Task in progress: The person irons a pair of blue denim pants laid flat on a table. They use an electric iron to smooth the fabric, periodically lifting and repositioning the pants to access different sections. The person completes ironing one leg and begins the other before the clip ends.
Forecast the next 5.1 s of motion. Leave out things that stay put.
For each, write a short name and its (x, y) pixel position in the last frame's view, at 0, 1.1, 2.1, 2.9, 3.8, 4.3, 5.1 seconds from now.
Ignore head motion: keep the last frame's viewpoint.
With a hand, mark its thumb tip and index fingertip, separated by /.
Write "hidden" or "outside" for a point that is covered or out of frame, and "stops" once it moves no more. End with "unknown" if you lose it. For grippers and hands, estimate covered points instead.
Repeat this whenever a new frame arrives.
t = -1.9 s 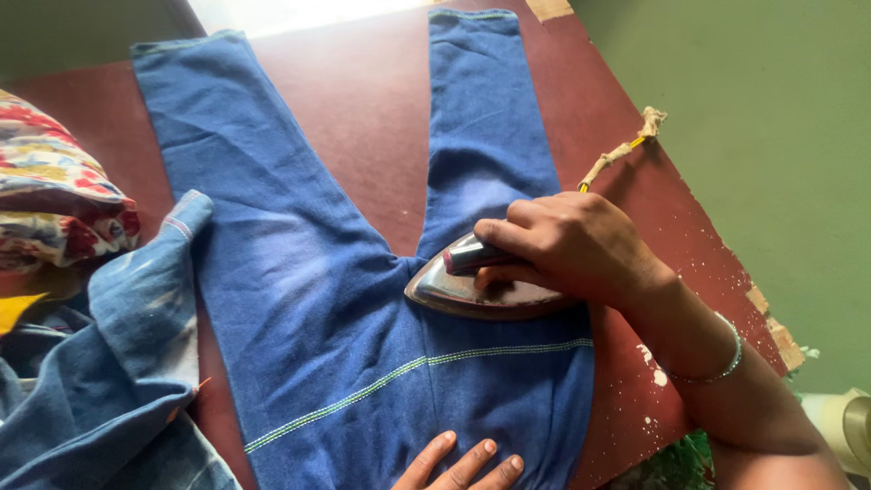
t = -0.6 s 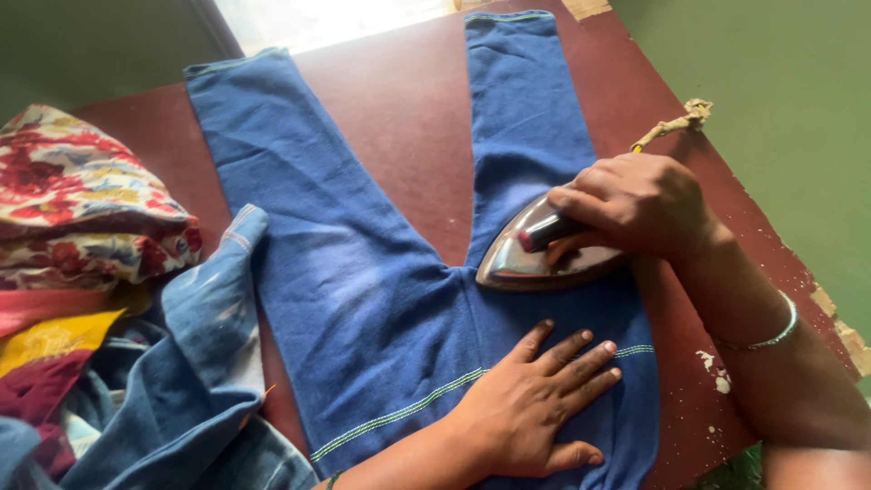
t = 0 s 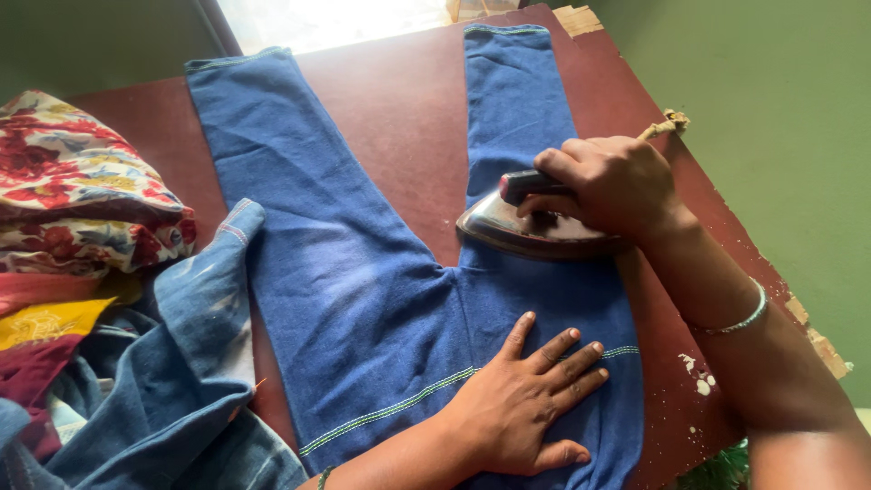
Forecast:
electric iron with black handle: (539, 223) (547, 171) (539, 130) (527, 105) (515, 73) (519, 54) (521, 43)
left hand: (589, 461)/(601, 369) (584, 457)/(599, 370) (578, 457)/(602, 374) (593, 345)/(588, 266) stops
right hand: (522, 203)/(553, 166) (516, 152)/(550, 119) (505, 103)/(544, 76) (496, 71)/(545, 58) (488, 43)/(532, 22) (486, 18)/(531, 5) (491, 14)/outside

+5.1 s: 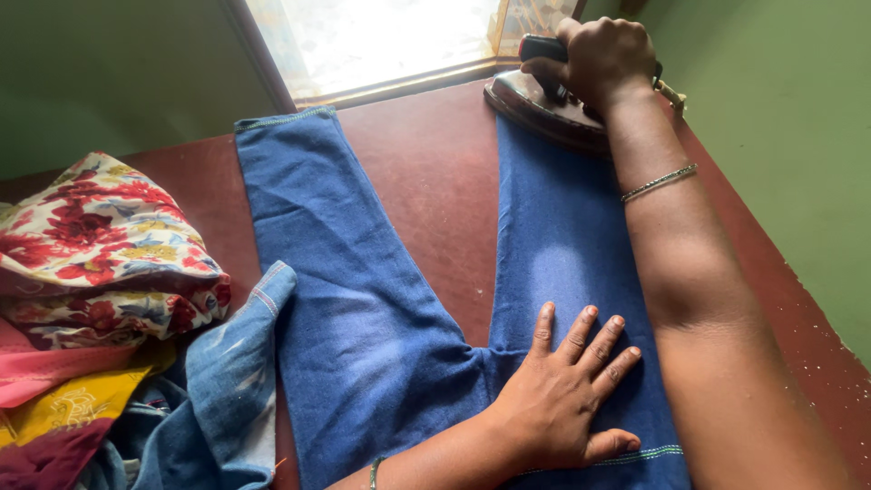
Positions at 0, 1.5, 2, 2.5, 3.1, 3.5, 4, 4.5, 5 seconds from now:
electric iron with black handle: (555, 103) (772, 359) (760, 372) (802, 400) stops
blue denim pants with green stitching: (470, 367) (477, 373) (494, 419) (551, 393) hidden outside (493, 290) (480, 345) (486, 321)
faded light-blue jeans: (211, 408) (211, 408) (211, 408) (211, 408) (211, 408) (211, 408) (211, 408) (211, 408) outside
left hand: (639, 448)/(630, 347) outside outside (617, 394)/(639, 219) unknown
right hand: (524, 73)/(571, 52) (749, 300)/(806, 297) (752, 324)/(792, 303) outside outside outside (788, 360)/(747, 354) outside/(603, 463) (579, 134)/(600, 137)

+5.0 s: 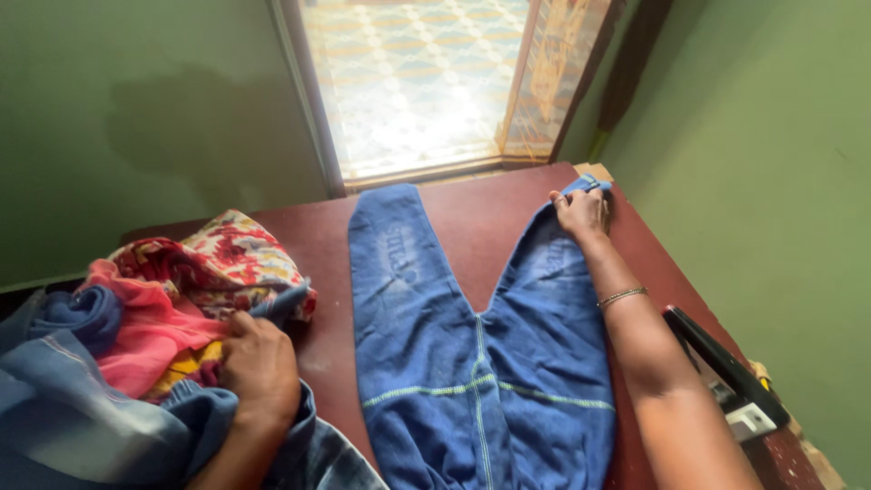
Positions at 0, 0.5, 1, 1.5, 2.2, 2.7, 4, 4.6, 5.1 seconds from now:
blue denim pants with green stitching: (482, 333) (471, 331) (449, 321) (464, 348) stops
faded light-blue jeans: (150, 429) (109, 403) (107, 416) (107, 416) (107, 416) (107, 416) (182, 408) (155, 410) (151, 419)
left hand: (266, 342)/(255, 338) (284, 341)/(268, 326) (390, 410)/(376, 376) (393, 412)/(379, 374) (388, 401)/(374, 364) (462, 488)/(460, 415) (44, 430)/(24, 401) outside outside
right hand: (553, 194)/(568, 198) (485, 186)/(503, 167) (384, 182)/(385, 176) (391, 171)/(399, 144) (397, 265)/(400, 225) (538, 474)/(538, 389) outside/(520, 433) outside/(518, 444) outside/(523, 441)

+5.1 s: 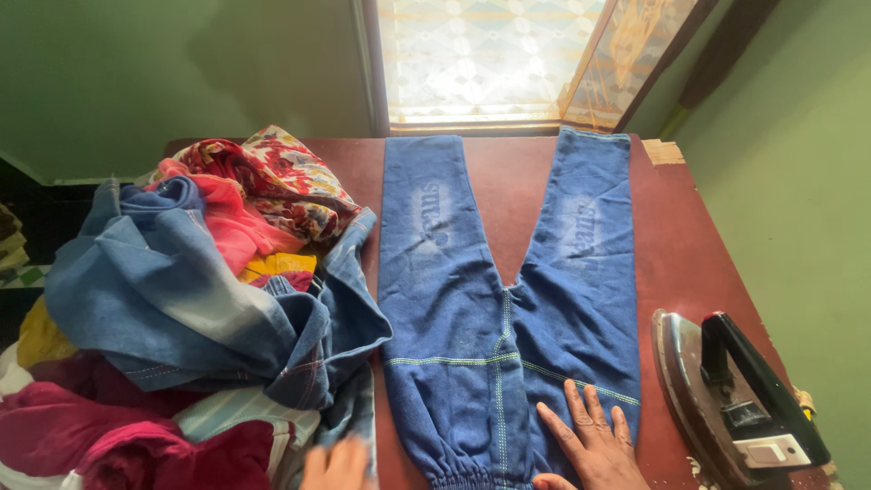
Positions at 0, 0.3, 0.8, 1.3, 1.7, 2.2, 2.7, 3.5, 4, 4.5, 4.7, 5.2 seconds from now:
electric iron with black handle: (735, 397) (735, 397) (735, 397) (735, 397) (735, 397) (735, 397) (735, 397) (735, 397) (715, 386) (672, 418) (596, 382) (564, 378)
faded light-blue jeans: (211, 310) (208, 301) (237, 321) stops
left hand: (366, 467)/(353, 443) (374, 305)/(378, 274) (413, 336)/(423, 306) (529, 475)/(518, 418) outside/(572, 466) (561, 489)/(565, 445) (486, 433)/(443, 355) (517, 469)/(478, 382) outside/(563, 459) outside/(552, 469) (530, 458)/(532, 425) (538, 479)/(520, 386)
right hand: (535, 479)/(542, 403) (534, 475)/(541, 400) (531, 471)/(541, 399) (592, 355)/(602, 304) (545, 206)/(567, 181) (538, 206)/(573, 175) (534, 406)/(566, 339) (631, 446)/(656, 380) (711, 331)/(702, 343) (693, 364)/(665, 363) (608, 325)/(588, 328) (550, 341)/(545, 338)

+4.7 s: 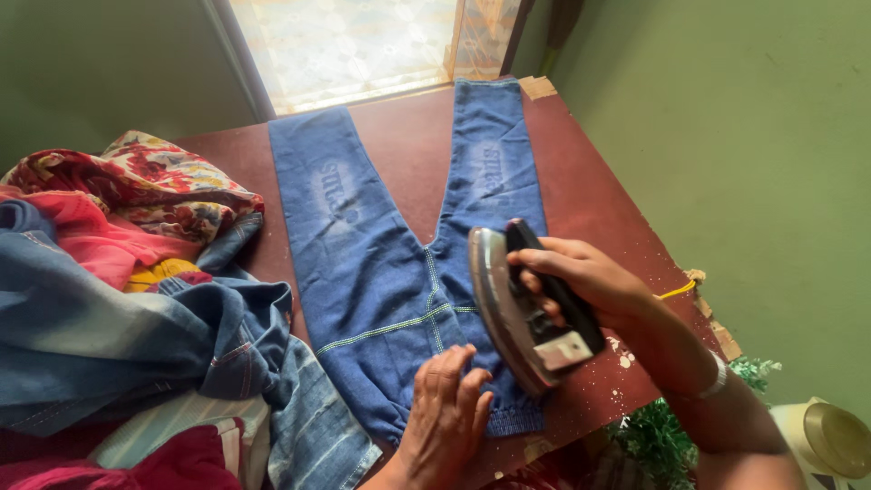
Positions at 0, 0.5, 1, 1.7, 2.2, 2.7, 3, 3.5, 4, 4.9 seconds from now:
electric iron with black handle: (531, 308) (503, 314) (497, 275) (483, 282) (501, 327) (499, 324) (506, 338) (508, 316) (515, 305) (509, 267)
left hand: (491, 396)/(485, 365) (502, 413)/(467, 334) (503, 416)/(461, 338) (505, 420)/(457, 340) (505, 426)/(456, 341) (506, 428)/(455, 344) (507, 432)/(458, 346) (508, 430)/(456, 345) (508, 430)/(461, 344) (513, 427)/(465, 343)
right hand: (530, 252)/(514, 262) (485, 283)/(480, 283) (474, 230)/(483, 240) (463, 235)/(469, 246) (477, 281)/(491, 296) (475, 277)/(483, 287) (484, 293)/(497, 311) (482, 286)/(494, 289) (509, 282)/(517, 265) (502, 251)/(495, 213)

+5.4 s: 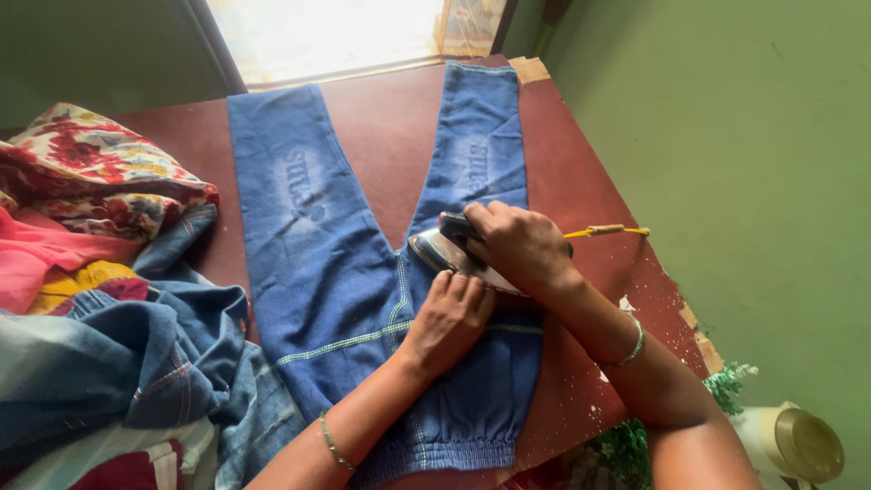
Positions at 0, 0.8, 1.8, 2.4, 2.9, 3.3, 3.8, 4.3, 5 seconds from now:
electric iron with black handle: (471, 259) (490, 236) (476, 177) (486, 131) (485, 117) (483, 105) (486, 126) (484, 113) (492, 196)
left hand: (484, 302)/(483, 285) (494, 314)/(443, 255) (492, 315)/(446, 257) (491, 317)/(447, 258) (492, 318)/(448, 258) (490, 320)/(448, 259) (491, 327)/(445, 266) (492, 324)/(448, 263) (492, 328)/(440, 262)
right hand: (468, 238)/(479, 219) (489, 209)/(488, 181) (468, 147)/(475, 127) (477, 101)/(491, 86) (484, 78)/(498, 67) (500, 50)/(501, 52) (489, 82)/(499, 70) (496, 55)/(498, 58) (482, 164)/(479, 142)

